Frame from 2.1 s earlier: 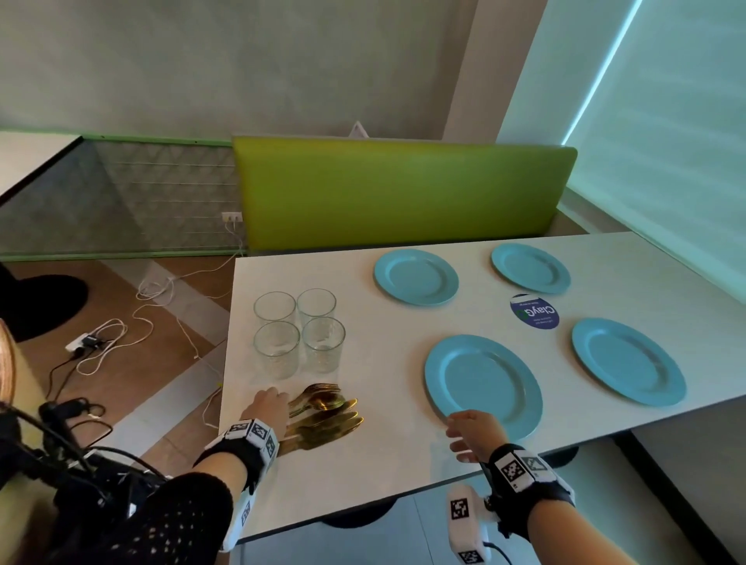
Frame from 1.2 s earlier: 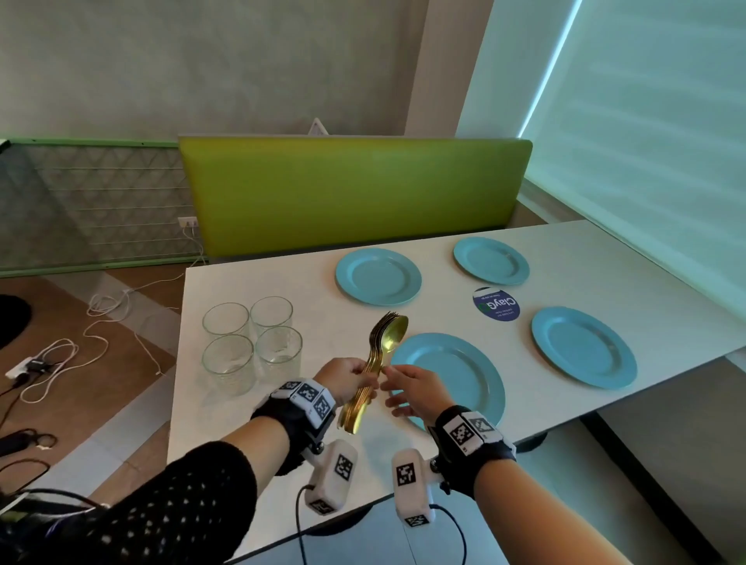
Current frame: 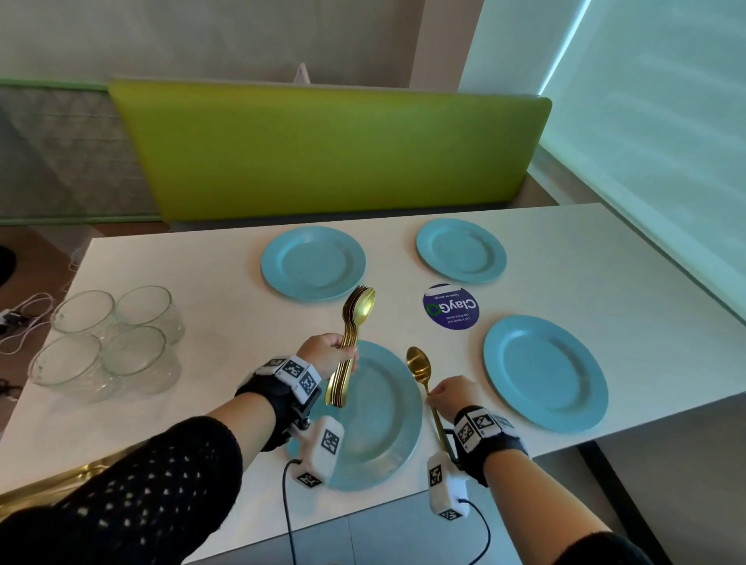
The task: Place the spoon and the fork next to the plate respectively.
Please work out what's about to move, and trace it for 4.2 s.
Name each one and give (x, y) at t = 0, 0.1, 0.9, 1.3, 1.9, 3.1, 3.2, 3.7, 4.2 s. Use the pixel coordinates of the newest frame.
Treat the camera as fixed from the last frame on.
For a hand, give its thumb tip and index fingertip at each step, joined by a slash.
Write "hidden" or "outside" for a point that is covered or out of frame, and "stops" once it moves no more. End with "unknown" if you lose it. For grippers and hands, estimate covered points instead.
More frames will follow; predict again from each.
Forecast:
bunch of gold spoons and forks: (349, 343) (349, 342) (352, 336) (411, 334) (455, 298) (468, 300) (467, 298) (472, 295) (447, 283)
gold spoon: hidden hidden hidden hidden (543, 319) (583, 344) (584, 344) (580, 330) (580, 330)
left hand: (354, 352)/(356, 353) (354, 353)/(357, 352) (357, 347)/(359, 348) (413, 348)/(415, 346) (463, 309)/(464, 309) (476, 311)/(482, 307) (476, 309)/(481, 305) (479, 304)/(485, 302) (459, 295)/(459, 296)
right hand: (432, 397)/(432, 401) (430, 399)/(429, 408) (434, 371)/(436, 374) (416, 330)/(407, 336) (538, 317)/(540, 322) (594, 352)/(595, 361) (598, 352)/(598, 362) (570, 305)/(574, 312) (458, 284)/(452, 287)

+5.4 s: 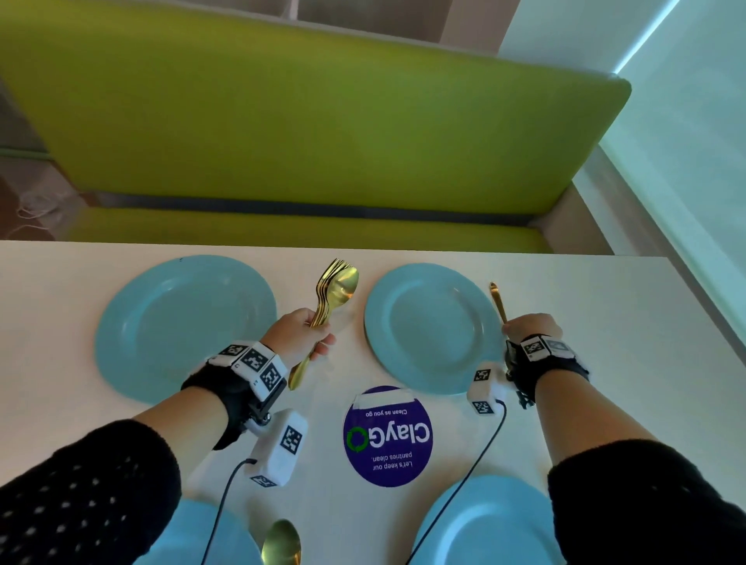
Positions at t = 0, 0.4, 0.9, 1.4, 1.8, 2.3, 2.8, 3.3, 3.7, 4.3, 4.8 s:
bunch of gold spoons and forks: (322, 315) (334, 314) (333, 320) (293, 341) (225, 343) (162, 293) (166, 296) (175, 295) (180, 296) (203, 308) (205, 285)
gold spoon: hidden hidden hidden (309, 342) (231, 366) (282, 327) (285, 321) (270, 319) (276, 320) (275, 327) (275, 327)
gold fork: hidden hidden hidden hidden hidden hidden hidden hidden hidden (229, 319) (314, 303)
left hand: (324, 325)/(326, 329) (338, 325)/(340, 328) (331, 336)/(336, 334) (299, 357)/(302, 357) (236, 352)/(229, 361) (163, 300)/(167, 304) (168, 301)/(170, 307) (176, 297)/(181, 304) (177, 301)/(185, 305) (213, 325)/(210, 321) (202, 292)/(210, 294)
right hand: (514, 333)/(514, 347) (505, 328)/(505, 336) (507, 309)/(499, 310) (306, 342)/(301, 336) (245, 355)/(242, 352) (285, 335)/(300, 334) (287, 323)/(301, 331) (284, 323)/(290, 331) (281, 318)/(298, 315) (222, 315)/(222, 312) (319, 308)/(321, 309)

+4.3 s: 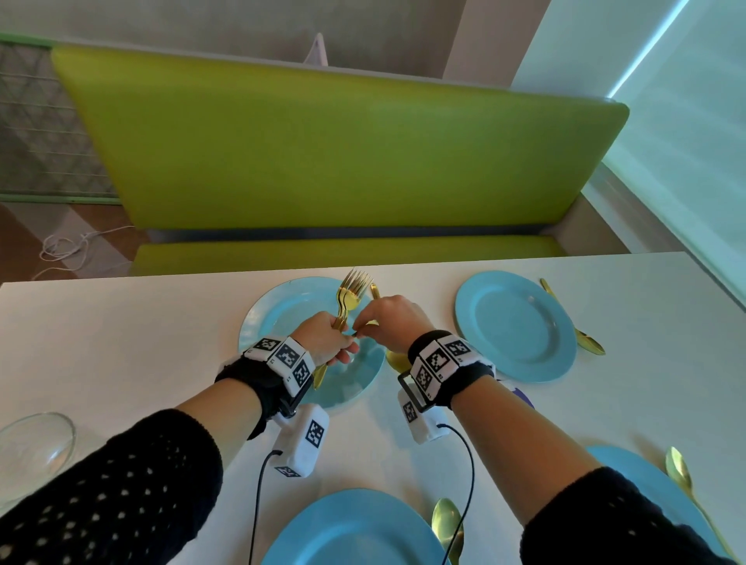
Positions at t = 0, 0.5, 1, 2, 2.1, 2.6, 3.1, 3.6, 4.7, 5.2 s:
bunch of gold spoons and forks: (340, 320) (333, 301) (339, 305) (345, 322) (352, 333) (340, 403) (169, 337) (156, 310) (152, 305) hidden
gold fork: (361, 328) (420, 310) (440, 325) (447, 319) stops
gold fork: hidden hidden hidden hidden hidden (348, 429) (295, 392) (225, 369) (232, 344) (232, 344)
left hand: (349, 335)/(350, 331) (332, 307)/(337, 309) (339, 307)/(345, 310) (343, 327)/(350, 331) (351, 339)/(357, 343) (342, 418)/(354, 432) (178, 345)/(190, 361) (158, 313)/(171, 315) (153, 312)/(161, 310) (275, 381)/(274, 369)
right hand: (358, 325)/(351, 324) (428, 314)/(426, 316) (446, 329)/(452, 333) (417, 322)/(428, 316) (397, 341)/(403, 329) (356, 417)/(350, 411) (302, 395)/(307, 393) (228, 364)/(237, 381) (219, 328)/(250, 331) (278, 367)/(279, 390)

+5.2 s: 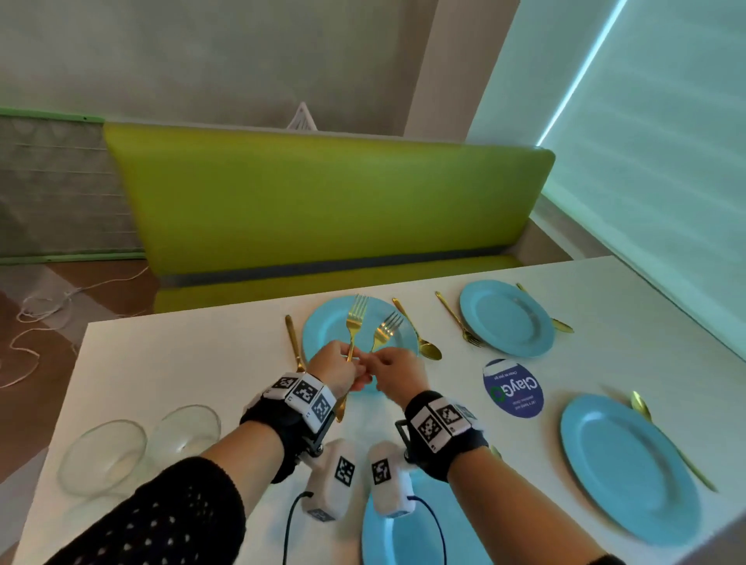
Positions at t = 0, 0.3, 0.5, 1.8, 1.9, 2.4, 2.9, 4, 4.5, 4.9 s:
gold fork: (373, 350) (453, 393) (522, 431) (567, 474) (575, 487) stops
gold fork: (350, 352) (457, 405) (502, 444) (550, 458) (553, 463) (559, 538) outside outside outside outside
left hand: (360, 364)/(360, 354) (437, 401)/(435, 397) (450, 416)/(464, 420) (492, 430)/(491, 429) (491, 431)/(492, 432) (475, 472)/(496, 483) (367, 560)/outside outside outside outside
right hand: (361, 353)/(362, 372) (447, 389)/(448, 405) (516, 424)/(524, 442) (574, 487)/(589, 482) (574, 484)/(589, 476) (485, 494)/(477, 491) outside outside outside outside

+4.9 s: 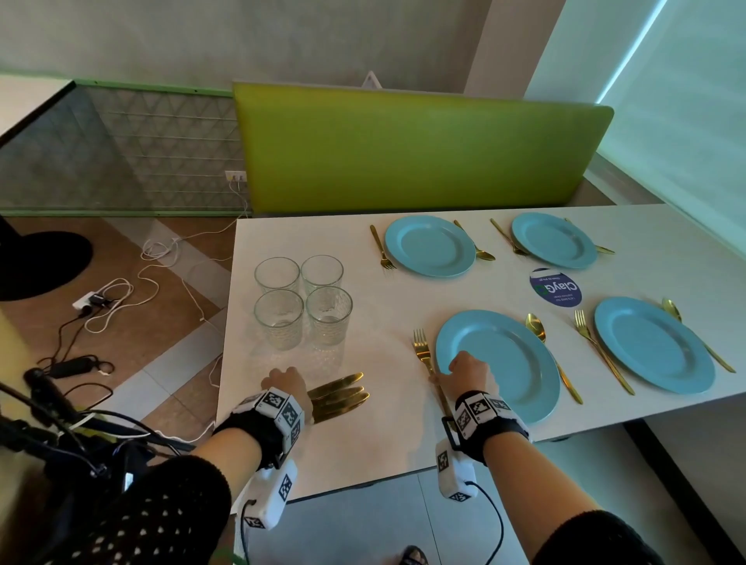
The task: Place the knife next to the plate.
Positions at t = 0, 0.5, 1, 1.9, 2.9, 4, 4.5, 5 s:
bunch of gold knives: (317, 402) (313, 401) (340, 381) (363, 354) (373, 353) (376, 356) (391, 350) (458, 352)
gold knife: hidden hidden hidden (407, 374) (413, 369) (418, 371) (424, 356) (424, 356)
left hand: (306, 409)/(290, 380) (279, 394)/(282, 391) (329, 396)/(329, 393) (368, 358)/(365, 356) (380, 356)/(375, 355) (382, 360)/(374, 353) (393, 356)/(391, 351) (468, 362)/(464, 356)
right hand: (433, 373)/(454, 366) (400, 375)/(414, 372) (365, 396)/(375, 401) (406, 375)/(411, 385) (424, 380)/(419, 382) (429, 378)/(426, 382) (448, 363)/(452, 367) (465, 342)/(464, 351)

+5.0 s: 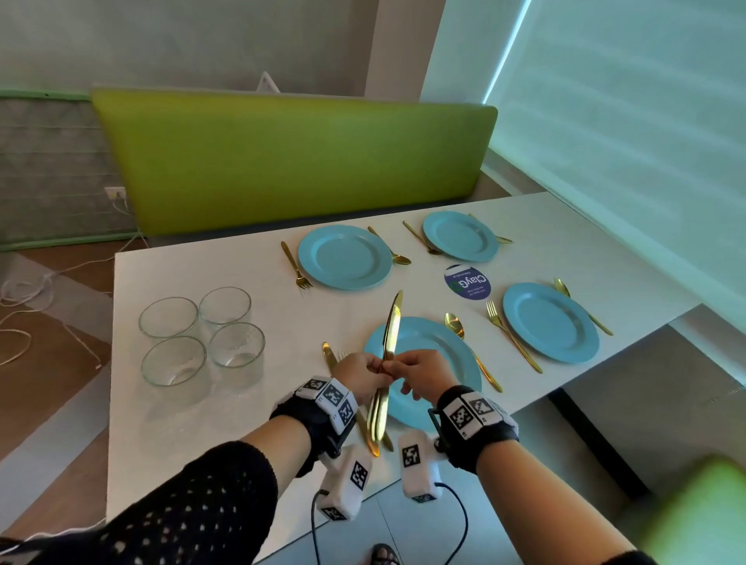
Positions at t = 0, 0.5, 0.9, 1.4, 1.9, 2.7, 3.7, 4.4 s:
bunch of gold knives: (386, 363) (431, 316) (436, 305) (444, 303) (441, 304) (427, 289) (354, 243) (344, 246)
gold knife: hidden hidden hidden hidden hidden (438, 277) (421, 239) (409, 236)
left hand: (392, 380)/(388, 375) (434, 332)/(437, 328) (446, 316)/(443, 314) (456, 310)/(448, 309) (451, 310)/(445, 310) (434, 302)/(432, 297) (354, 246)/(361, 248) (347, 249)/(353, 249)
right hand: (387, 360)/(388, 368) (477, 334)/(483, 341) (496, 341)/(497, 342) (500, 334)/(499, 337) (499, 333)/(500, 337) (436, 286)/(428, 282) (428, 238)/(428, 244) (420, 241)/(419, 246)

